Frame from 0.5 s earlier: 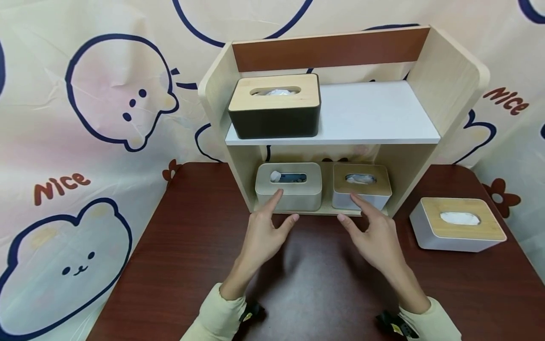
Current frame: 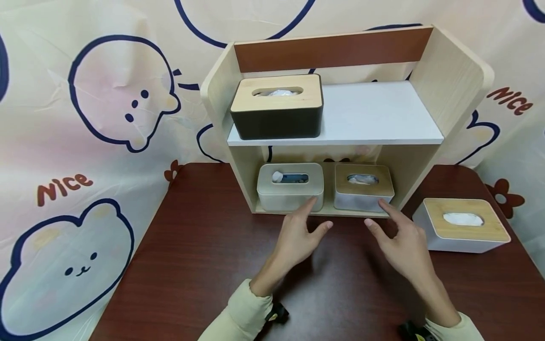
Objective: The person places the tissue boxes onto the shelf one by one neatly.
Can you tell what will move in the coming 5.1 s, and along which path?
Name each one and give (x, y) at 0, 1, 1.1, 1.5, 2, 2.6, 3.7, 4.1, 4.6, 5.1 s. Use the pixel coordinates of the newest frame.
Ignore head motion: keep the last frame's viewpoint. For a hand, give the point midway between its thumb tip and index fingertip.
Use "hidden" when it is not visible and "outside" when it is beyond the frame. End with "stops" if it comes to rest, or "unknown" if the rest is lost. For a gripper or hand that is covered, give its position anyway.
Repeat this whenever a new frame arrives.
white tissue box with wooden lid: (461, 225) (461, 225) (461, 225) (461, 225) (461, 225) (463, 225) (469, 233) (468, 233) (451, 223) (417, 208)
left hand: (318, 209) (387, 223) (392, 224) (408, 226) (426, 228) (428, 226) (428, 226) (423, 223) (402, 215) (369, 205)
right hand: (367, 210) (473, 214) (488, 217) (507, 230) (492, 232) (490, 234) (503, 242) (505, 242) (486, 233) (455, 218)

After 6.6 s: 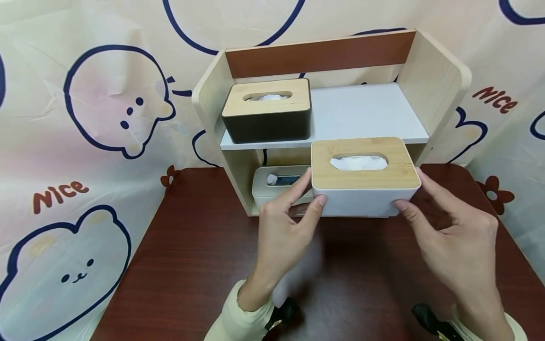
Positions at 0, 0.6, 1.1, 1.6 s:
white tissue box with wooden lid: (363, 176) (374, 143) (375, 117) (370, 104)
left hand: (314, 181) (318, 149) (323, 119) (323, 104)
right hand: (400, 185) (411, 155) (407, 120) (401, 101)

